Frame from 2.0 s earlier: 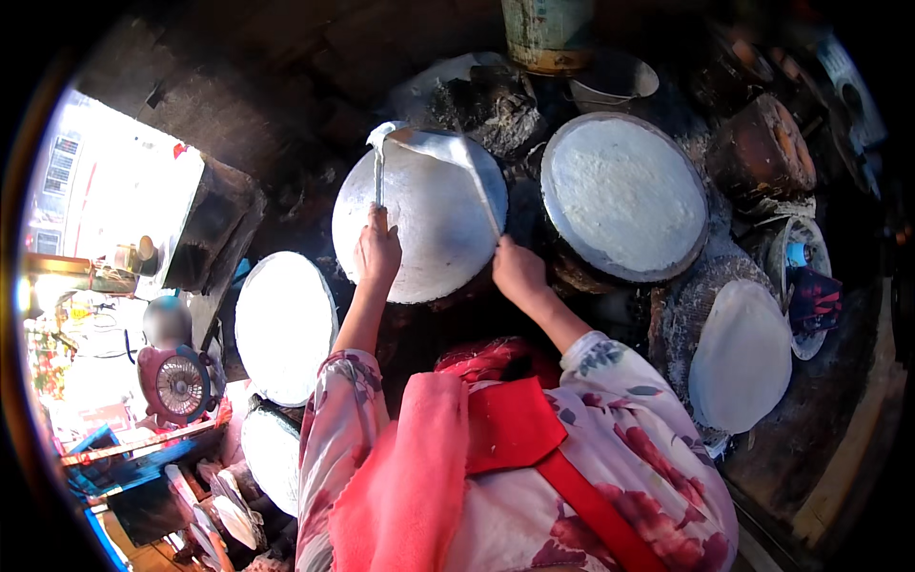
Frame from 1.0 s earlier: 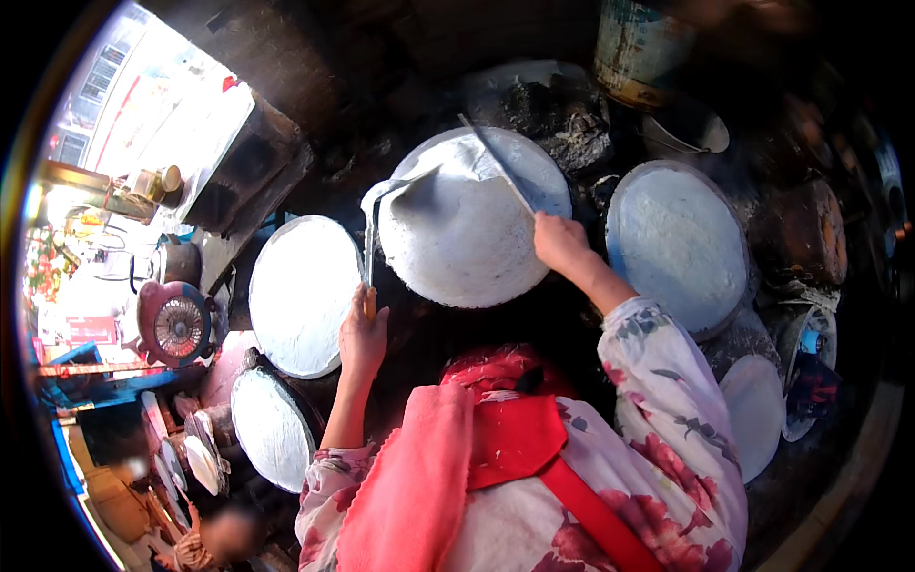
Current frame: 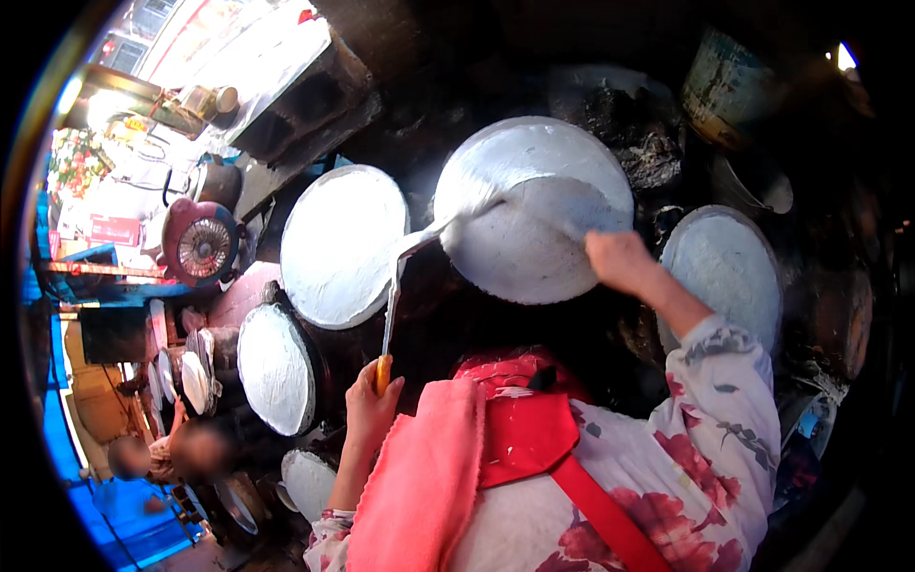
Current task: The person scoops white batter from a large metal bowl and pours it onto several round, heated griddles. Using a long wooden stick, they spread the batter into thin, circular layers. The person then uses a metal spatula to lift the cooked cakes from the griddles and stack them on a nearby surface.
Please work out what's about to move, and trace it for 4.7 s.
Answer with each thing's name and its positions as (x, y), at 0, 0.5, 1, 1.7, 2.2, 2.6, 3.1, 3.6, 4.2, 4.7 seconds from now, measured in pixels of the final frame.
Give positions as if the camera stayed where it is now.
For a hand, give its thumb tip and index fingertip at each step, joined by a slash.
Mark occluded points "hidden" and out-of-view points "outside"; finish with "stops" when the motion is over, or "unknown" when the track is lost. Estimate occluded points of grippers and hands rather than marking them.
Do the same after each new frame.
metal ladle with orange handle: (392, 312) (394, 333) (408, 350) (386, 316) (408, 283) (411, 274) (399, 278) (409, 298) (411, 306) (425, 283)
long flat spreading spatula: (543, 216) (518, 269) (477, 267) (553, 283) (564, 280) (589, 254) (597, 229) (600, 224) (587, 196) (564, 234)
left hand: (399, 380)/(384, 359) (400, 401)/(381, 377) (401, 412)/(388, 384) (377, 371)/(362, 344) (404, 350)/(388, 321) (408, 352)/(398, 326) (400, 353)/(395, 329) (403, 358)/(413, 344) (400, 352)/(415, 348) (426, 317)/(430, 313)
right hand: (599, 250)/(597, 249) (603, 317)/(606, 313) (519, 332)/(528, 337) (558, 356)/(560, 361) (582, 355)/(584, 360) (601, 327)/(604, 334) (592, 289)/(594, 292) (593, 293)/(594, 290) (601, 259)/(602, 261) (577, 316)/(583, 317)

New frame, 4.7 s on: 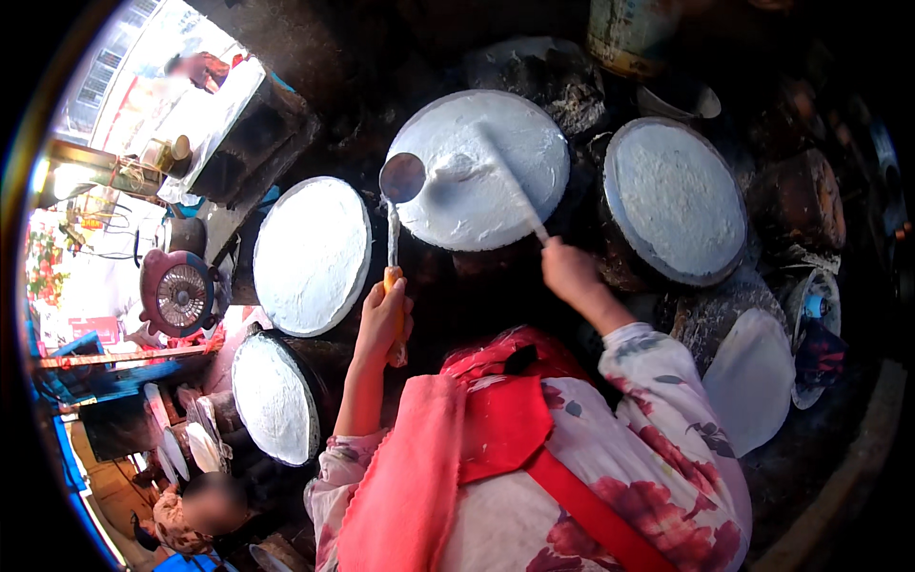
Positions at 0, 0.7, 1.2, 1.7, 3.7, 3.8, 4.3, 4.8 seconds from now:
metal ladle with orange handle: (393, 250) (389, 230) (428, 180) (417, 192) (358, 514) (360, 511) (350, 451) (318, 398)
long flat spreading spatula: (512, 182) (437, 178) (476, 150) (463, 164) (446, 285) (442, 285) (371, 285) (319, 288)
left hand: (401, 280)/(405, 279) (390, 256)/(407, 259) (441, 201)/(442, 206) (419, 211)/(433, 217) (373, 532)/(378, 518) (375, 529)/(380, 515) (363, 473)/(375, 461) (328, 416)/(339, 403)
right hand: (547, 253)/(554, 253) (469, 251)/(478, 254) (508, 206)/(510, 206) (504, 215)/(510, 222) (528, 305)/(544, 293) (523, 303)/(539, 291) (438, 268)/(449, 250) (389, 287)/(400, 275)

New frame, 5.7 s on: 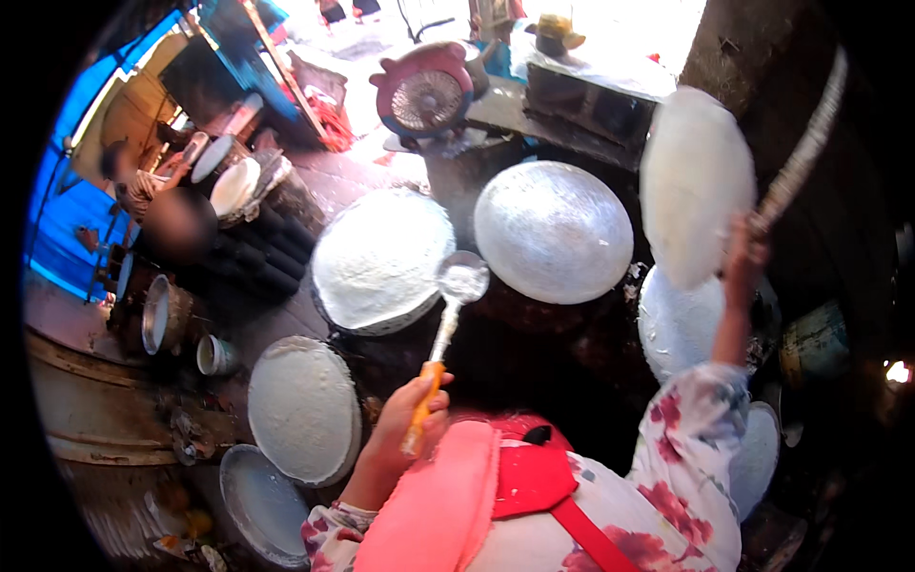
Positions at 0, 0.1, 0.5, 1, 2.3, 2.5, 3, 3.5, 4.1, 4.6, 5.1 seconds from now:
metal ladle with orange handle: (442, 343) (454, 351) (517, 424) (605, 475) (283, 523) (286, 500) (308, 532) outside (223, 542) (224, 393) (549, 248)
long flat spreading spatula: (806, 146) (866, 220) hidden outside (465, 477) (460, 481) (413, 490) (342, 491) (340, 474) (443, 336) (627, 270)
thin round white pancake: (696, 186) (748, 245) (719, 566) outside hidden hidden hidden hidden hidden hidden hidden
left hand: (428, 376)/(451, 378) (442, 379)/(462, 383) (487, 424)/(500, 436) (580, 471)/(583, 484) (294, 530)/(298, 535) (297, 517)/(291, 518) (314, 544)/(320, 545) outside (230, 548)/(237, 545) (226, 412)/(246, 413) (533, 274)/(549, 280)
right hand: (741, 219)/(744, 214) (796, 277)/(799, 270) (789, 563)/(791, 556) outside (523, 501)/(537, 496) (514, 508)/(528, 505) (463, 512)/(476, 508) (396, 501)/(407, 493) (402, 493)/(413, 488) (482, 402)/(482, 412) (617, 333)/(614, 338)

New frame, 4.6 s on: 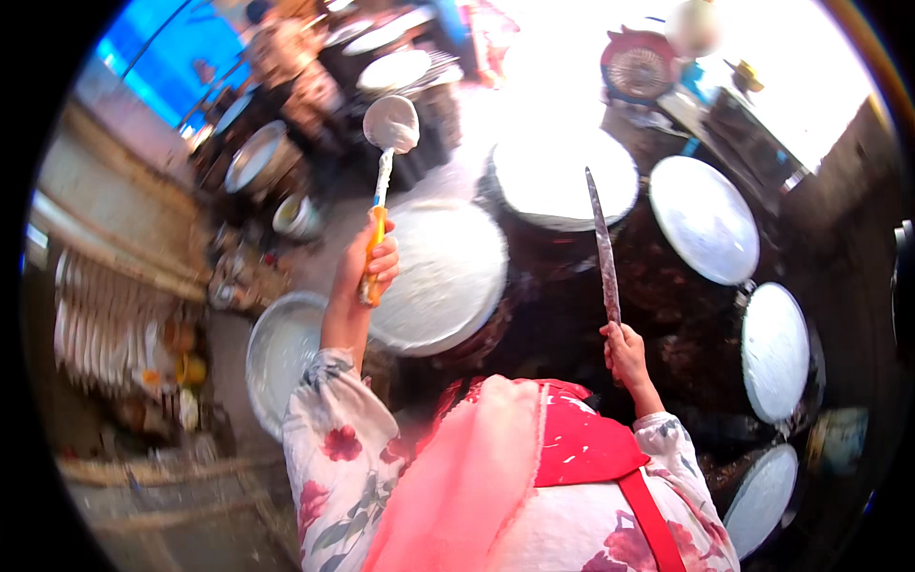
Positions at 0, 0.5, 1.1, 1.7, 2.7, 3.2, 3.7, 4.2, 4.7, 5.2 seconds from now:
metal ladle with orange handle: (380, 197) (722, 208) (709, 214) (684, 184) (631, 178) (626, 180) (618, 188) (628, 210) (638, 190) (633, 195)
long flat spreading spatula: (603, 250) (743, 272) (733, 249) (722, 228) (722, 228) (697, 210) (702, 221) (696, 247) (690, 266) (664, 256)
left hand: (368, 218)/(392, 229) (712, 219)/(714, 233) (693, 238)/(692, 215) (666, 208)/(665, 184) (622, 208)/(616, 191) (623, 209)/(615, 202) (619, 218)/(610, 212) (627, 245)/(614, 233) (634, 232)/(628, 218) (625, 227)/(624, 222)
right hand: (613, 324)/(605, 335) (723, 318)/(718, 324) (707, 292)/(707, 298) (704, 273)/(702, 276) (726, 262)/(722, 264) (727, 265)/(724, 267) (738, 268)/(737, 270) (740, 305)/(741, 304) (697, 317)/(697, 323) (677, 319)/(676, 327)

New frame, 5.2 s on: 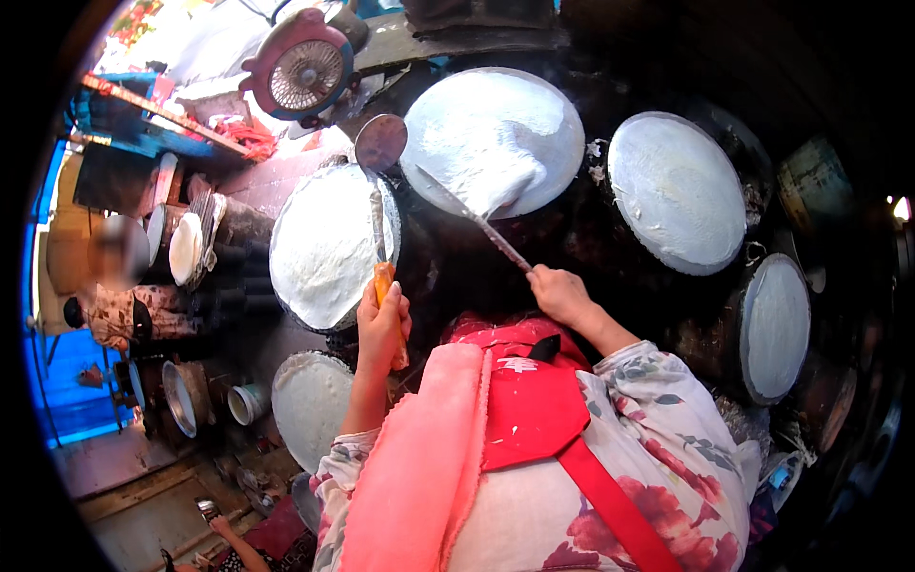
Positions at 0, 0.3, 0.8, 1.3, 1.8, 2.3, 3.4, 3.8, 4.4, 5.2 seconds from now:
metal ladle with orange handle: (379, 240) (383, 242) (392, 244) (396, 234) (409, 225) (404, 217) (381, 215) (349, 207) (264, 359) (275, 493)
long flat spreading spatula: (479, 222) (520, 225) (552, 160) (566, 142) (566, 122) (515, 147) (411, 152) (494, 142) (509, 132) (313, 274)
left hand: (396, 285)/(396, 271) (393, 283)/(396, 272) (396, 286)/(404, 277) (396, 275)/(404, 268) (412, 262)/(422, 259) (407, 250)/(415, 250) (376, 249)/(401, 235) (327, 248)/(361, 224) (264, 399)/(278, 369) (297, 509)/(295, 491)
right hand: (542, 269)/(549, 273) (562, 264)/(568, 268) (585, 222)/(591, 230) (568, 182)/(572, 190) (574, 186)/(577, 193) (565, 185)/(568, 189) (480, 228)/(488, 231) (540, 191)/(544, 195) (544, 193)/(553, 197) (343, 251)/(351, 244)

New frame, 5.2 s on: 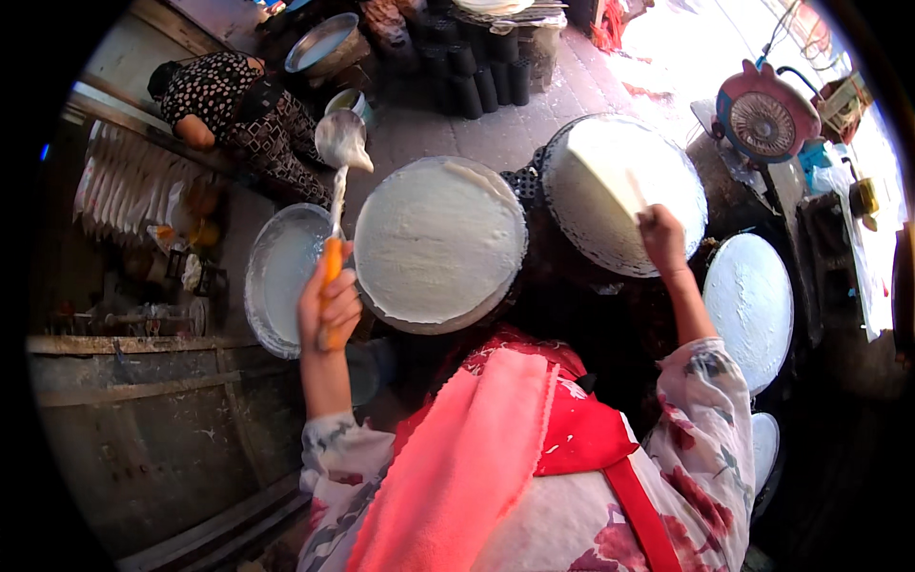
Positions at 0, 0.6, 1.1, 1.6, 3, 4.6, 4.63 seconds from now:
metal ladle with orange handle: (337, 219) (578, 229) (641, 454) (629, 425) (654, 196) (510, 201) (512, 199)
long flat spreading spatula: (608, 183) (790, 451) outside outside (676, 233) (655, 158) (662, 145)
thin round white pancake: (626, 190) (696, 449) outside outside hidden hidden hidden
left hand: (330, 256)/(356, 244) (530, 243)/(554, 260) (611, 436)/(607, 454) (611, 401)/(608, 428) (635, 229)/(634, 201) (517, 246)/(507, 241) (517, 247)/(506, 244)
right hand: (644, 215)/(652, 222) (719, 483)/(716, 482) outside outside (641, 282)/(642, 282) (671, 218)/(666, 200) (679, 209)/(675, 194)

